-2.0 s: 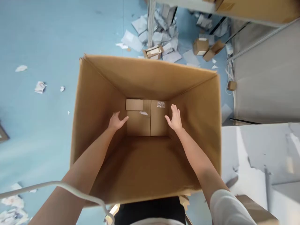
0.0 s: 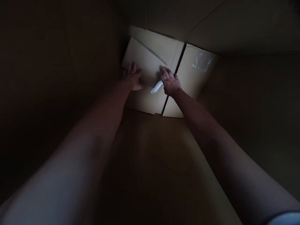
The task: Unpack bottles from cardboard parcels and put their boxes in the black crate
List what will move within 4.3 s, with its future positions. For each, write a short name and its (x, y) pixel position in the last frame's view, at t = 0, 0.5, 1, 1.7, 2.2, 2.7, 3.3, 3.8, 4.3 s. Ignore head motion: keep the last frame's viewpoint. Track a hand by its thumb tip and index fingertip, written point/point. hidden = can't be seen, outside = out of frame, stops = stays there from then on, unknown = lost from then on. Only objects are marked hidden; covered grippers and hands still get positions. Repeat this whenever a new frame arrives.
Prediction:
small brown cardboard parcel: (144, 62) (144, 68) (140, 96) hidden hidden hidden hidden hidden hidden
right hand: (159, 89)/(160, 75) (156, 88)/(163, 74) (156, 122)/(166, 105) unknown

